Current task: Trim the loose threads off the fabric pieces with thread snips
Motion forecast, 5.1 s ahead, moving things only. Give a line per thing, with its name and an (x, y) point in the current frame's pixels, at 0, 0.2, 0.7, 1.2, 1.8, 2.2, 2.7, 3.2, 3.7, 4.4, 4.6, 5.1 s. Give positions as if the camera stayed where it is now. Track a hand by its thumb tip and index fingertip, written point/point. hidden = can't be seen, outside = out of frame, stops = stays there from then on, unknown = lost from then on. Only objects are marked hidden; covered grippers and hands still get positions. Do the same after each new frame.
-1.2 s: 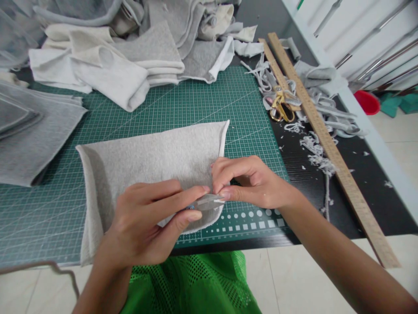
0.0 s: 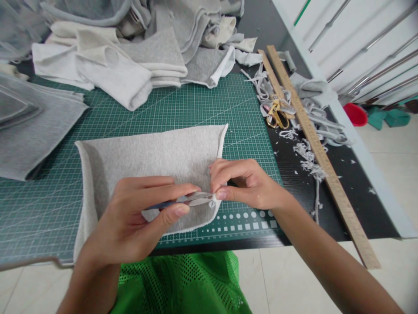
metal thread snips: (184, 201) (182, 204) (193, 204) (191, 205) (185, 205) (190, 204) (188, 204) (186, 206) (189, 204) stops

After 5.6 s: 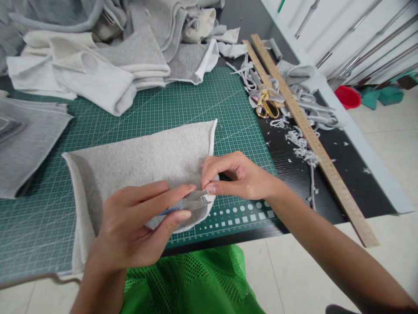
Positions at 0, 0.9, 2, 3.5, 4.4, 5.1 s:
metal thread snips: (179, 205) (167, 203) (170, 207) (171, 200) (173, 200) (189, 197)
light grey fabric piece: (142, 187) (141, 186) (136, 188) (135, 189) (129, 188) (129, 184)
left hand: (184, 207)/(191, 192) (170, 207)/(180, 188) (174, 208)/(180, 192) (178, 201)/(184, 185) (176, 202)/(191, 177) (191, 205)/(190, 181)
right hand: (203, 194)/(205, 196) (206, 188)/(207, 190) (204, 190)/(204, 190) (204, 188)/(206, 189) (206, 183)/(205, 184) (209, 185)/(209, 179)

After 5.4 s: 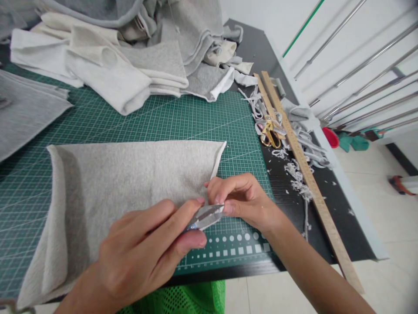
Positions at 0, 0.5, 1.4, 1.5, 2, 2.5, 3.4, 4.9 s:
metal thread snips: (195, 223) (195, 223) (195, 221) (195, 221) (192, 220) (186, 221) (191, 221) (195, 221)

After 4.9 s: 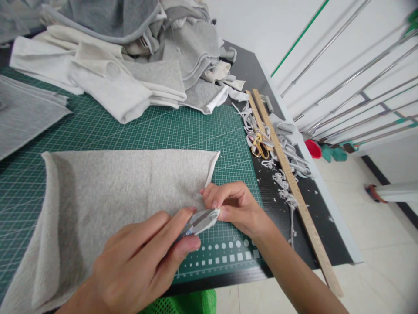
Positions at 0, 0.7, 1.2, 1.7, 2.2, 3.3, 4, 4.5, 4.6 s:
metal thread snips: (190, 228) (184, 227) (190, 227) (182, 227) (186, 230) (188, 232) (186, 234) (187, 231) (183, 232)
left hand: (190, 236)/(191, 215) (183, 231)/(187, 212) (190, 231)/(193, 214) (180, 230)/(186, 212) (186, 238)/(188, 217) (189, 237)/(190, 220) (183, 239)/(187, 221) (185, 236)/(189, 219) (181, 236)/(186, 219)

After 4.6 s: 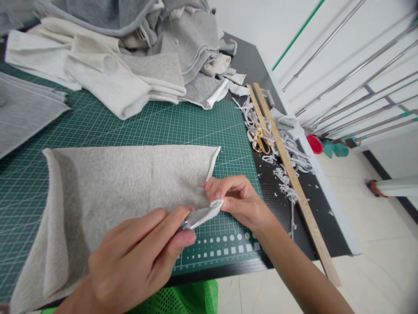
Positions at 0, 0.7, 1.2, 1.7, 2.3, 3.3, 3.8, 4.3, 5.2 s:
left hand: (183, 229)/(188, 213) (186, 229)/(191, 212) (182, 232)/(190, 215) (189, 232)/(192, 212) (193, 231)/(191, 212) (186, 233)/(188, 215) (190, 229)/(188, 213) (187, 228)/(189, 213) (185, 233)/(186, 216)

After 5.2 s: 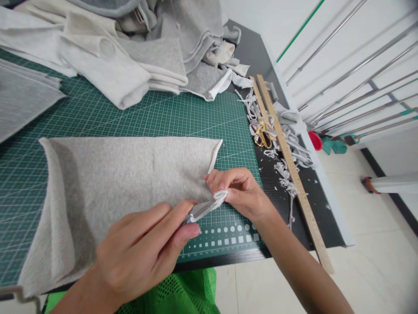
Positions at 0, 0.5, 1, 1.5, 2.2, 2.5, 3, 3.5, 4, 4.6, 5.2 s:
metal thread snips: (189, 218) (186, 219) (188, 217) (185, 217) (183, 220) (184, 219) (182, 223) (180, 220) (184, 220) (176, 223) (180, 221)
left hand: (188, 223)/(189, 207) (186, 224)/(188, 207) (185, 221)/(189, 208) (187, 222)/(187, 207) (184, 223)/(185, 208) (183, 225)/(184, 209) (180, 225)/(184, 214) (180, 225)/(183, 208) (185, 224)/(187, 208) (172, 224)/(178, 211) (177, 224)/(181, 209)

